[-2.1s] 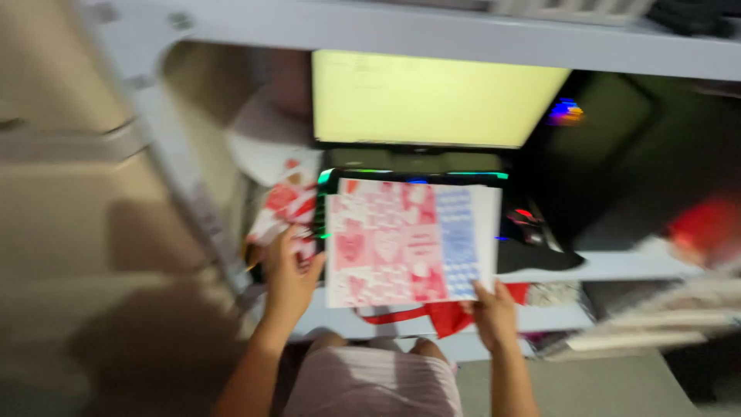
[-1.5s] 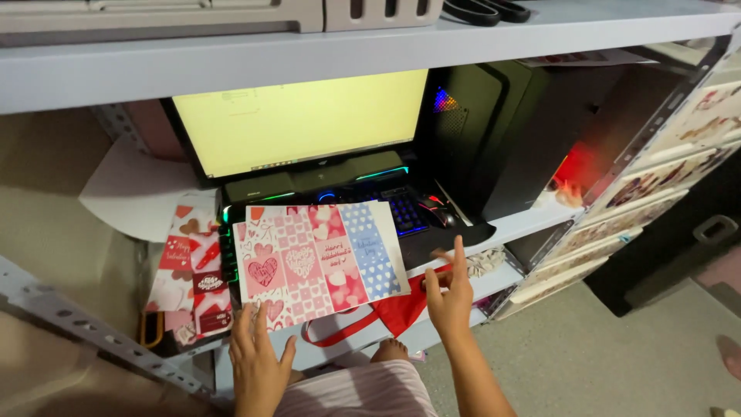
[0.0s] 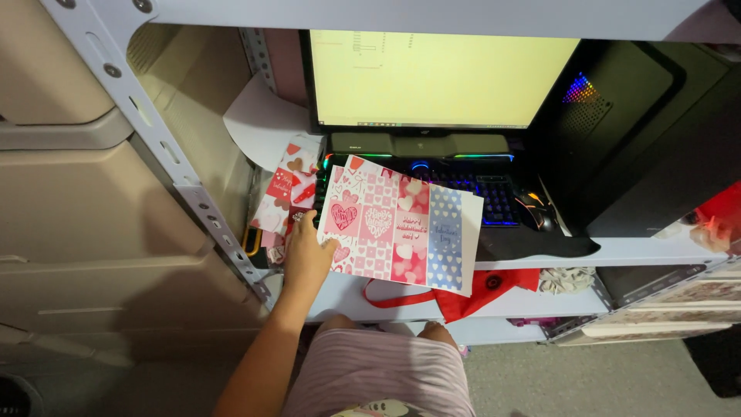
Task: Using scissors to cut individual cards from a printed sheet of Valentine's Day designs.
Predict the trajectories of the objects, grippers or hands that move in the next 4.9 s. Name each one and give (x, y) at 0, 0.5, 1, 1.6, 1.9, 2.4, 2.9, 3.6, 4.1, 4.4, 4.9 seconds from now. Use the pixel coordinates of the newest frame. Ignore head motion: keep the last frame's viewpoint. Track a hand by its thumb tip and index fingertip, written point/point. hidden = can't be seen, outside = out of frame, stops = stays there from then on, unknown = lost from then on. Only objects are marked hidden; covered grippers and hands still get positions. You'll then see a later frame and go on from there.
pink and blue Valentine's printed sheet: (397, 227) (398, 225) (404, 177) (437, 171) (444, 197) (401, 191) (418, 180) (392, 198) (392, 188) (373, 205) (332, 196)
black-handled scissors: hidden (713, 216) (430, 342) (427, 306) (428, 299) (419, 306) (433, 306) (545, 245) (550, 250) (532, 258) (491, 268)
left hand: (334, 244)/(313, 212) (333, 237)/(322, 207) (320, 229)/(319, 204) (377, 249)/(347, 209) (382, 261)/(382, 223) (385, 247)/(374, 196) (380, 245)/(352, 186) (319, 239)/(278, 179) (327, 274)/(323, 266) (396, 281)/(387, 272) (367, 251)/(368, 265)

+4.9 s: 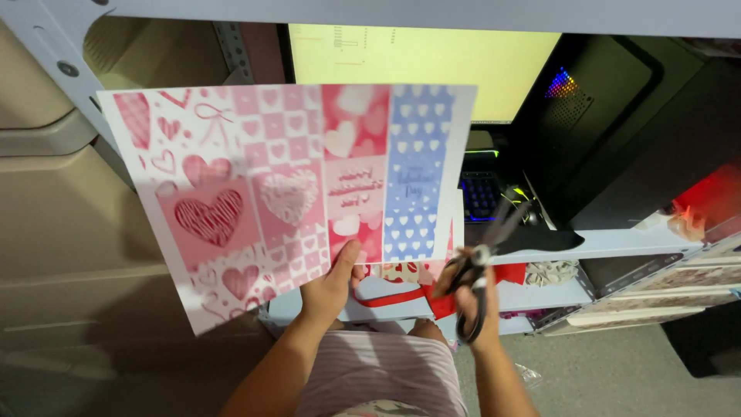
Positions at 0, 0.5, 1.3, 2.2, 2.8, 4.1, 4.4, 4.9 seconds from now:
pink and blue Valentine's printed sheet: (318, 191) (301, 178) (311, 188) (327, 186) (374, 181) (412, 173) (415, 168) (417, 165)
black-handled scissors: (479, 259) (435, 290) (445, 297) (463, 285) (513, 246) (544, 239) (548, 229) (547, 226)
left hand: (355, 246)/(357, 260) (349, 238)/(348, 251) (352, 242)/(356, 265) (357, 232)/(361, 261) (389, 239)/(393, 257) (332, 221)/(333, 226) (326, 219)/(329, 221) (323, 216)/(328, 217)
right hand: (468, 278)/(457, 252) (434, 332)/(414, 295) (444, 335)/(421, 302) (449, 309)/(443, 289) (466, 262)/(492, 241) (492, 247)/(527, 232) (495, 237)/(530, 224) (496, 235)/(530, 221)

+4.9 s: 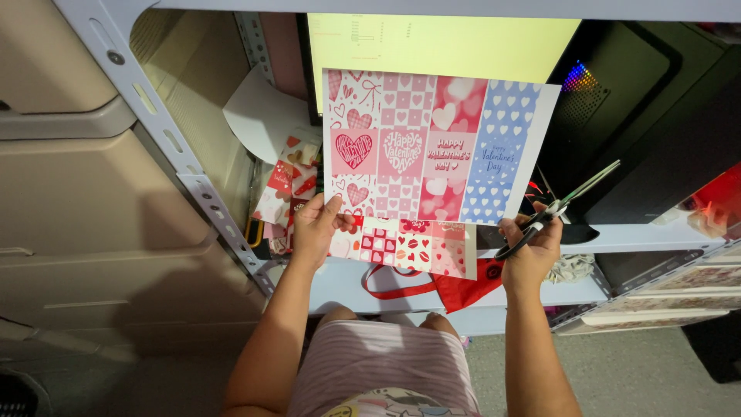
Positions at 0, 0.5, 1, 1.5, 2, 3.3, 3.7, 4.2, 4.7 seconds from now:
pink and blue Valentine's printed sheet: (427, 151) (429, 152) (434, 154) (437, 153) (440, 152) (563, 178) (592, 220) (512, 224) (430, 163)
red and pink Valentine's printed sheet with lips pattern: (398, 243) (398, 243) (398, 243) (398, 243) (398, 243) (398, 243) (408, 213) (416, 185) (404, 201)
black-handled scissors: (553, 210) (552, 213) (548, 221) (547, 221) (558, 220) (619, 291) (675, 335) (560, 302) (509, 247)
left hand: (338, 199)/(343, 200) (338, 200)/(343, 201) (336, 198)/(343, 198) (337, 195)/(343, 196) (340, 198)/(346, 196) (394, 294)/(395, 289) (399, 262)/(403, 255) (393, 254)/(389, 252) (401, 271)/(412, 263)
right hand: (503, 219)/(537, 206) (502, 222)/(536, 209) (498, 230)/(531, 217) (499, 232)/(532, 218) (508, 227)/(543, 216) (587, 273)/(622, 277) (624, 317)/(661, 323) (536, 293)/(563, 283) (479, 261)/(498, 248)

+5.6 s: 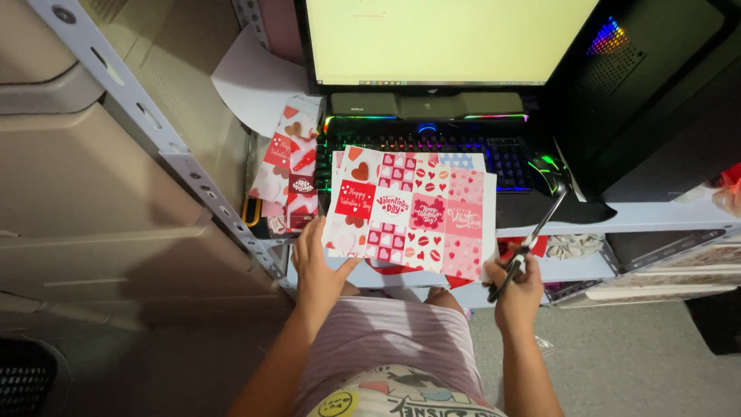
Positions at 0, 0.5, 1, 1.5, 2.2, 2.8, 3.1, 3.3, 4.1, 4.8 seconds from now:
red and pink Valentine's printed sheet with lips pattern: (411, 211) (414, 200) (426, 178) (449, 172) (448, 158) (451, 168) (454, 169) (460, 159) (322, 241) hidden
black-handled scissors: (527, 246) (536, 217) (561, 219) (596, 220) (619, 229) (618, 236) (622, 239) (625, 239) (479, 284) (478, 308)
left hand: (359, 260)/(323, 218) (359, 242)/(328, 200) (338, 215)/(325, 187) (333, 202)/(316, 174) (416, 348)/(420, 329) outside outside outside (364, 229)/(365, 251) (370, 240)/(370, 272)
right hand: (488, 262)/(512, 247) (496, 233)/(525, 218) (504, 222)/(543, 214) (530, 220)/(573, 214) (538, 225)/(586, 223) (542, 231)/(588, 226) (542, 230)/(590, 228) (547, 230)/(593, 226) (476, 310)/(456, 273) (474, 370)/(450, 303)

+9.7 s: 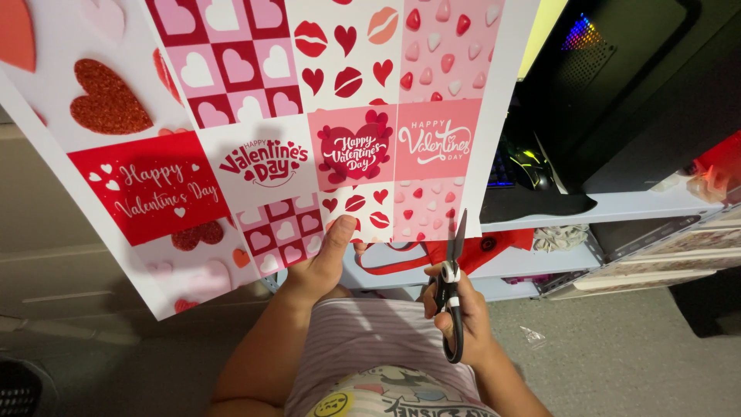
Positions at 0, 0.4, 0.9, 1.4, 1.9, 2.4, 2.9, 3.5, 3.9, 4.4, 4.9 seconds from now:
red and pink Valentine's printed sheet with lips pattern: (311, 151) (314, 151) (317, 149) (318, 148) (318, 147) (313, 124) (323, 179) (315, 172) (312, 179) (320, 187) (317, 188)
left hand: (351, 216)/(353, 246) (353, 217)/(355, 242) (356, 216)/(362, 247) (356, 217)/(361, 239) (357, 214)/(358, 245) (324, 207)/(328, 211) (333, 240)/(344, 247) (330, 239)/(341, 246) (329, 243)/(337, 253) (330, 253)/(337, 262) (329, 253)/(334, 256)
right hand: (441, 320)/(427, 275) (442, 320)/(428, 274) (442, 317)/(429, 273) (441, 314)/(430, 273) (438, 312)/(430, 272) (438, 302)/(431, 264) (445, 316)/(430, 276) (442, 315)/(429, 275) (435, 310)/(425, 275) (435, 299)/(432, 281) (433, 297)/(431, 278)

